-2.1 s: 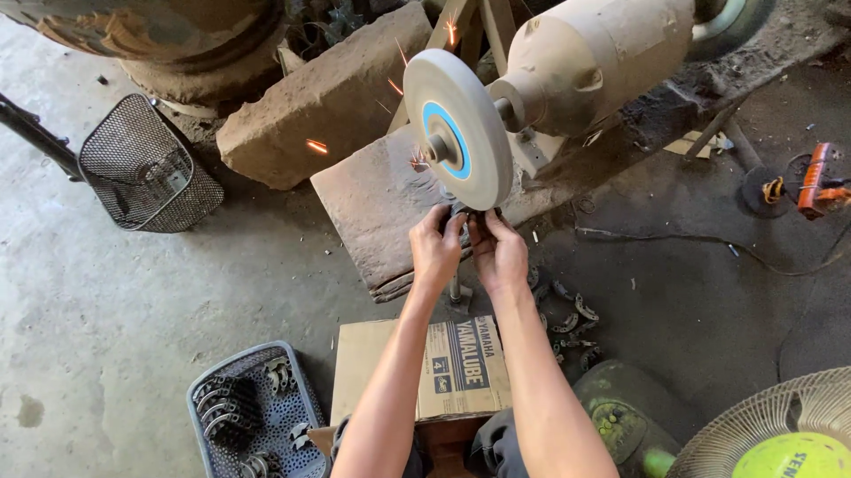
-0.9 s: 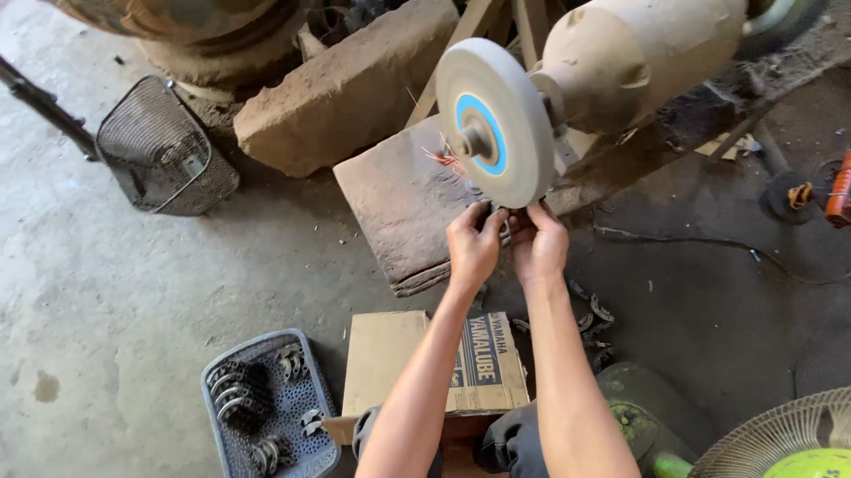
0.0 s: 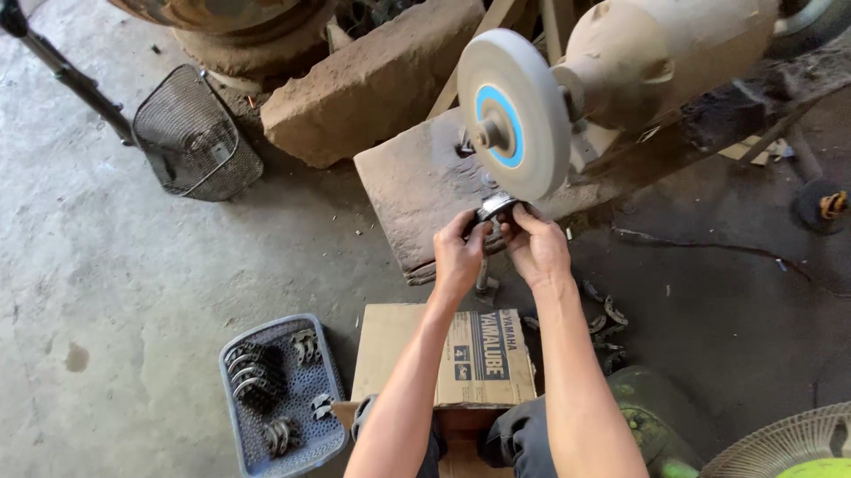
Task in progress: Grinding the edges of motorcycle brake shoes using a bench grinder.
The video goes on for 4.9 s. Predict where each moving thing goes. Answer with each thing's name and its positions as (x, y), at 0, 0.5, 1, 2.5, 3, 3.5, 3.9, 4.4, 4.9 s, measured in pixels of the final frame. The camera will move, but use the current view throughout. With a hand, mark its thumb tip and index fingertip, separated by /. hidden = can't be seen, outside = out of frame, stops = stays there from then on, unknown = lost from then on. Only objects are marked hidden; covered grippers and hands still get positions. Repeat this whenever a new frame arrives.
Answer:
curved metal brake shoe: (495, 208) (514, 209) (510, 206) (485, 209) (476, 206) (491, 208) stops
left hand: (483, 225)/(479, 213) (514, 213)/(511, 214) (505, 217)/(501, 211) (482, 227)/(479, 221) (466, 224)/(464, 216) (484, 225)/(483, 216) (474, 224)/(471, 215) (470, 222)/(469, 208) (479, 218)/(476, 202)
right hand: (519, 204)/(513, 196) (545, 199)/(537, 190) (537, 202)/(533, 193) (505, 205)/(501, 196) (495, 205)/(490, 197) (510, 208)/(506, 202) (501, 206)/(498, 201) (502, 208)/(496, 202) (509, 209)/(506, 205)

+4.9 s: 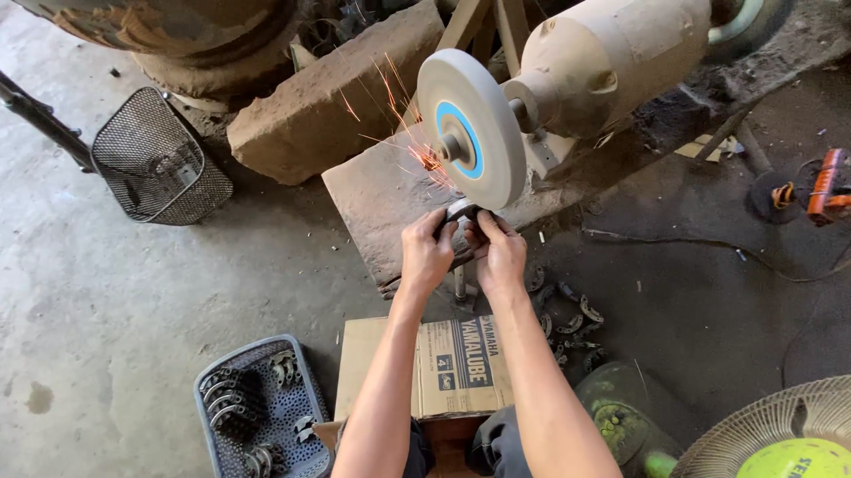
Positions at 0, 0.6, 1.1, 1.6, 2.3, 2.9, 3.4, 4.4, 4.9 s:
curved metal brake shoe: (460, 211) (456, 214) (453, 209) (453, 209) (451, 208) (450, 212) (450, 216) (466, 214) (481, 219)
left hand: (452, 224)/(448, 208) (443, 233)/(442, 222) (441, 229)/(441, 217) (437, 229)/(438, 215) (441, 229)/(437, 213) (441, 226)/(439, 213) (436, 238)/(434, 221) (452, 235)/(447, 220) (481, 224)/(475, 219)
right hand: (482, 213)/(479, 209) (475, 217)/(469, 210) (471, 212)/(467, 206) (472, 212)/(466, 207) (471, 211)/(465, 207) (475, 214)/(470, 210) (470, 220)/(464, 213) (487, 215)/(482, 208) (510, 203)/(502, 194)

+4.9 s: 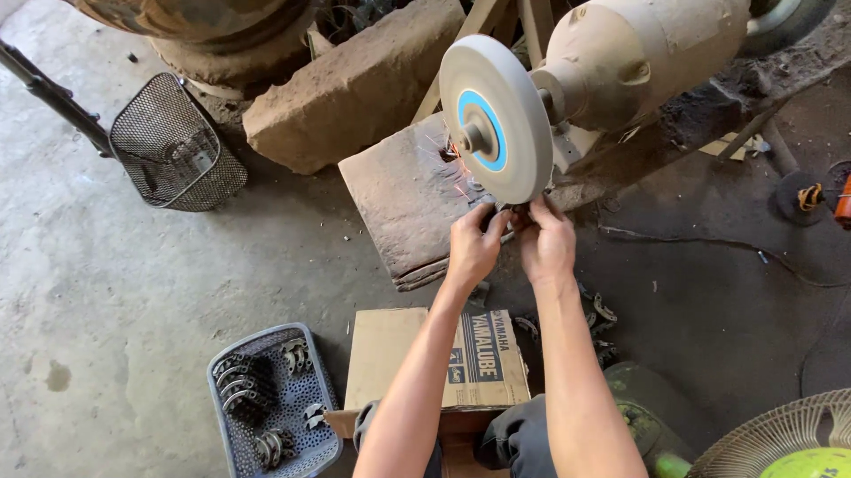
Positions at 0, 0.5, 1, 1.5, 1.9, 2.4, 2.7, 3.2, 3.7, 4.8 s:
curved metal brake shoe: (505, 210) (508, 211) (501, 200) (513, 208) (510, 213) (492, 204) (483, 206) (480, 200) (466, 207) (469, 201)
left hand: (505, 214)/(498, 210) (503, 212)/(497, 209) (487, 220)/(482, 215) (510, 213)/(506, 213) (507, 211)/(506, 208) (477, 226)/(476, 224) (473, 224)/(470, 219) (471, 207)/(468, 199) (448, 226)/(445, 216) (458, 220)/(457, 212)
right hand: (536, 194)/(527, 185) (535, 198)/(528, 188) (521, 200)/(515, 192) (537, 194)/(532, 186) (540, 193)/(534, 183) (508, 204)/(502, 197) (504, 206)/(498, 201) (504, 201)/(496, 196) (482, 210)/(475, 205) (489, 204)/(481, 197)

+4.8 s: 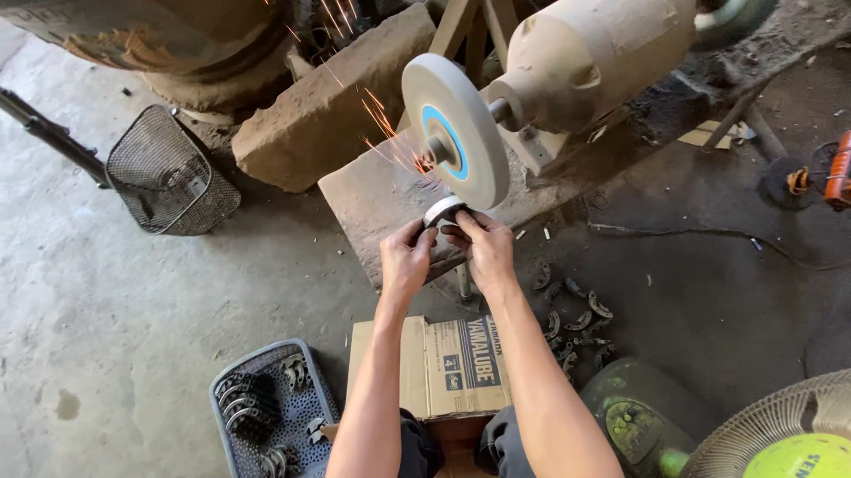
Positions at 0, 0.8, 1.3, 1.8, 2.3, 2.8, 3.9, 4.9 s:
curved metal brake shoe: (444, 211) (451, 212) (480, 215) (477, 211) (461, 221) (480, 211) (398, 268) (289, 400)
left hand: (433, 231)/(432, 223) (435, 230)/(434, 219) (464, 213)/(468, 221) (464, 218)/(468, 221) (457, 241)/(464, 241) (461, 221)/(459, 202) (404, 297)/(400, 270) (309, 405)/(300, 398)
right hand: (463, 214)/(456, 207) (470, 216)/(461, 211) (499, 215)/(492, 212) (496, 209)/(491, 206) (476, 214)/(471, 213) (503, 210)/(494, 205) (419, 242)/(408, 243) (324, 303)/(324, 299)

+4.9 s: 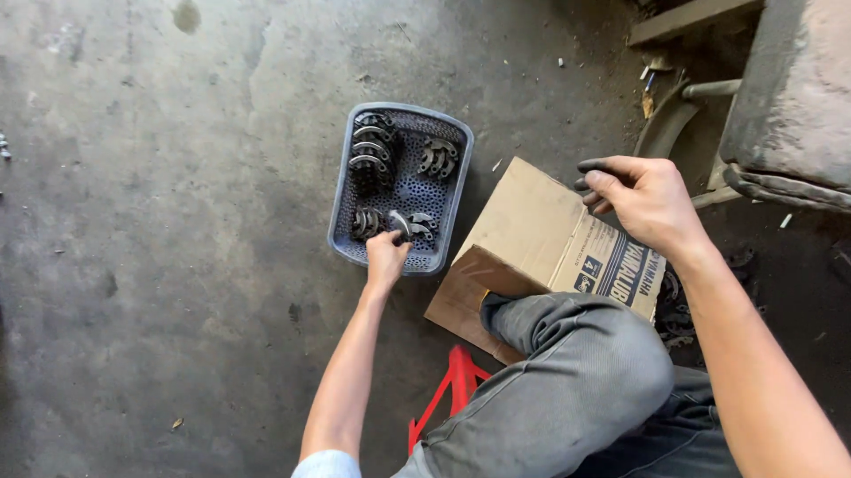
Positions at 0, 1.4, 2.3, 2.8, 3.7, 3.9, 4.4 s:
curved metal brake shoe: (399, 224) (580, 352) stops
curved metal brake shoe: hidden hidden (723, 348) (723, 325) outside outside outside
left hand: (411, 242)/(405, 229) (582, 198)/(578, 191) (746, 386)/(773, 349) (763, 394)/(790, 352) outside outside outside
right hand: (591, 177)/(583, 170) (662, 224)/(648, 215) (705, 334)/(720, 335) (717, 319)/(728, 330) outside outside outside

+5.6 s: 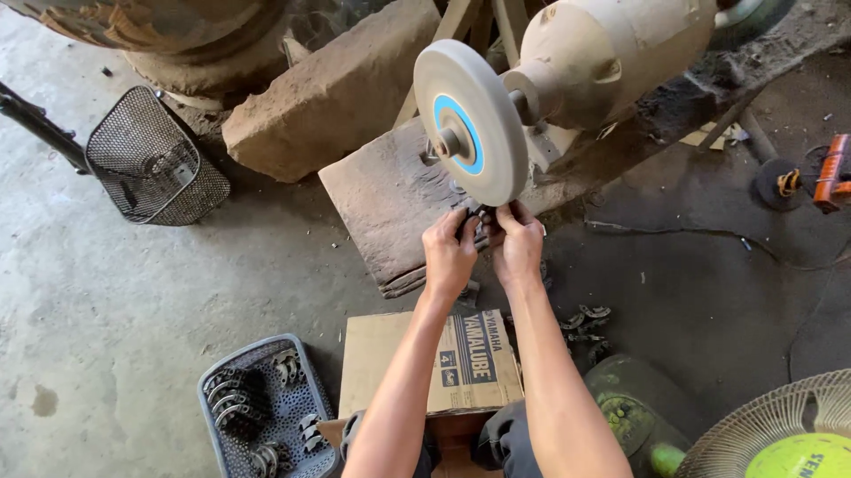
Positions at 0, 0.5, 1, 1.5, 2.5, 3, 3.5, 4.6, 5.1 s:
curved metal brake shoe: (481, 216) (478, 216) (458, 221) (468, 215) (466, 217) (467, 213) (490, 216) (503, 218) (483, 214)
left hand: (472, 218)/(468, 211) (470, 220)/(465, 210) (450, 235)/(447, 225) (464, 236)/(460, 234) (456, 235)/(453, 237) (455, 232)/(451, 219) (485, 216)/(480, 215) (498, 217)/(494, 211) (468, 227)/(465, 217)
right hand: (501, 201)/(495, 191) (498, 201)/(492, 197) (479, 213)/(473, 206) (482, 209)/(474, 209) (481, 211)/(474, 209) (488, 212)/(482, 206) (518, 200)/(508, 195) (531, 199)/(523, 194) (501, 213)/(494, 208)

